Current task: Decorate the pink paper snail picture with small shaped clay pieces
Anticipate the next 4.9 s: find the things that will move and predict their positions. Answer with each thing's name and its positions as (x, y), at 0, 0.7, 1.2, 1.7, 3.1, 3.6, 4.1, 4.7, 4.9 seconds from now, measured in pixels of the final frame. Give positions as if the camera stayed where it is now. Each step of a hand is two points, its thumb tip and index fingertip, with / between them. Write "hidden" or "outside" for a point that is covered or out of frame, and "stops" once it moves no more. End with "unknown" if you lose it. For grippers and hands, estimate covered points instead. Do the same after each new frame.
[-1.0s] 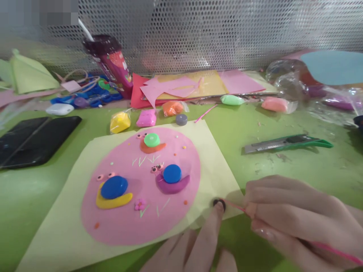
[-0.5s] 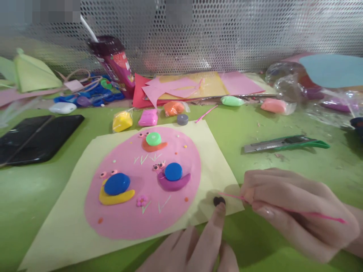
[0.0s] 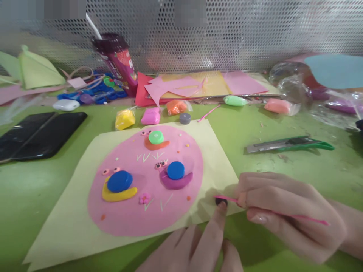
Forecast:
pink clay sculpting tool: (273, 211) (269, 209) (272, 215) (273, 225) (264, 201) (267, 182) (232, 138) (234, 146) (234, 146)
left hand: (205, 246)/(214, 241) (207, 250)/(218, 244) (202, 250)/(217, 243) (217, 250)/(226, 252) (209, 241)/(223, 237) (203, 249)/(218, 245) outside/(289, 246) (126, 89)/(133, 61) (112, 97)/(152, 112)
right hand: (259, 214)/(244, 216) (244, 205)/(245, 218) (245, 211)/(240, 223) (248, 217)/(244, 234) (246, 202)/(232, 209) (251, 180)/(241, 188) (233, 163)/(227, 142) (112, 122)/(108, 124) (132, 132)/(124, 133)

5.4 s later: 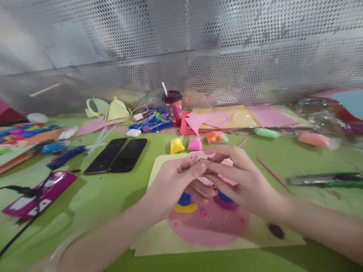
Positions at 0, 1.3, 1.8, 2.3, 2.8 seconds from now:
small dark clay disc: (202, 161) (212, 168) (210, 169) (218, 169) (263, 174)
left hand: (211, 163)/(210, 173) (210, 167)/(203, 169) (210, 168)/(210, 170) (208, 161)/(205, 163) (212, 170)/(210, 173)
right hand: (214, 172)/(202, 167) (216, 165)/(216, 167) (215, 173)/(212, 173) (212, 170)/(218, 171) (266, 173)/(257, 176)

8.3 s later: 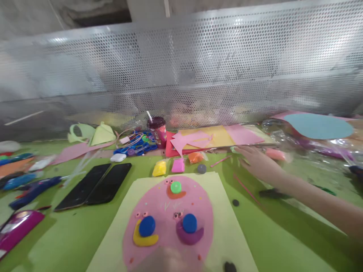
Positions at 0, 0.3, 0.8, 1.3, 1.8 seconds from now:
blue bottle cap: hidden hidden hidden (167, 162) (235, 195)
right hand: (235, 158)/(232, 150) (227, 170)/(219, 152) (238, 184)/(228, 175) (237, 184)/(222, 179) (240, 200)/(245, 205)

